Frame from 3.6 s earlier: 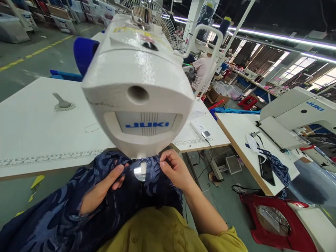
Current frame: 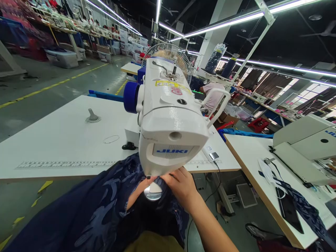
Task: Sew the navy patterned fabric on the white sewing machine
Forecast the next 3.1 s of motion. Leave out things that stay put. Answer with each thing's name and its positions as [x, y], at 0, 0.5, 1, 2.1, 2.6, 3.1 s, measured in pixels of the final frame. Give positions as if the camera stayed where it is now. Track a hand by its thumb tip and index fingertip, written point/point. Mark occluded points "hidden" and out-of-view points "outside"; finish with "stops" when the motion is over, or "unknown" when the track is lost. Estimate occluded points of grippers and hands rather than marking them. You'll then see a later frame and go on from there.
right hand: [166, 176]/[161, 177] [171, 179]/[163, 175] [167, 174]/[163, 176] [164, 178]/[159, 176] [159, 173]/[162, 160] [170, 174]/[169, 170]

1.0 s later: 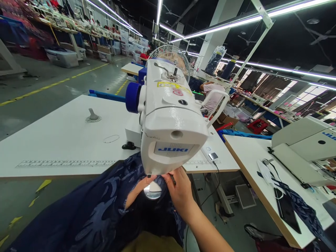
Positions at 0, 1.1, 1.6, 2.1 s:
right hand: [167, 173]/[163, 175] [164, 177]/[159, 176] [159, 172]/[162, 159] [169, 174]/[169, 170]

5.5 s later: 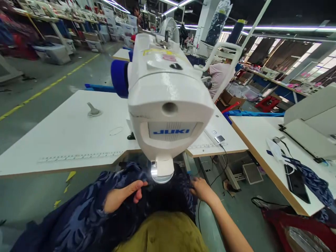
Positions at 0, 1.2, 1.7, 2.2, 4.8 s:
navy patterned fabric: [102, 213] hidden hidden hidden [122, 195]
right hand: [187, 186]/[184, 185] [181, 139]/[179, 140] unknown

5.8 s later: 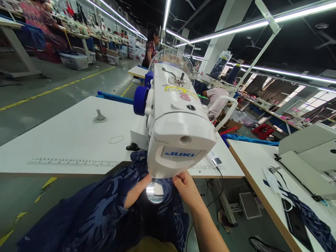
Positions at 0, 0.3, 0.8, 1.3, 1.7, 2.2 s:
navy patterned fabric: [113, 210] [113, 202] [119, 190] [120, 192] [99, 225] [92, 227]
left hand: [152, 174]/[155, 176] [147, 174]/[150, 171] [131, 168]/[134, 174] [133, 175]/[138, 180] [133, 180]/[138, 185] [148, 205]/[139, 221]
right hand: [172, 178]/[173, 176] [170, 176]/[171, 177] [167, 176]/[166, 176] [167, 176]/[169, 176] [179, 210]/[179, 209] [158, 209]/[151, 198]

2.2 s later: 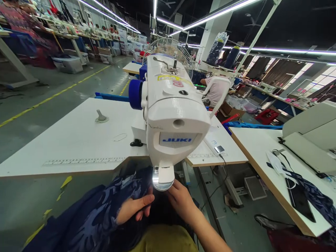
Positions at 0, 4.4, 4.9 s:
navy patterned fabric: [108, 213] [127, 198] [125, 199]
right hand: [165, 195]/[158, 186] [166, 168]/[166, 160] [176, 167]/[174, 163]

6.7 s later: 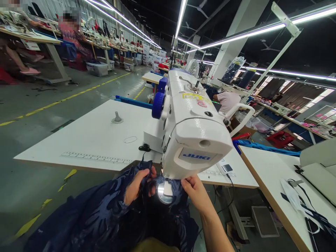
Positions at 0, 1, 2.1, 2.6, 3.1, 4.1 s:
navy patterned fabric: [116, 213] [114, 219] [109, 231] [114, 223] [122, 211] [133, 203]
left hand: [151, 169]/[154, 179] [154, 185]/[150, 184] [164, 240]/[159, 239] [158, 213]/[157, 199] [163, 181]/[158, 174] [169, 175]/[168, 173]
right hand: [182, 179]/[181, 178] [179, 181]/[179, 178] [164, 219]/[160, 213] [177, 216]/[176, 211] [176, 182]/[178, 180] [190, 151]/[189, 152]

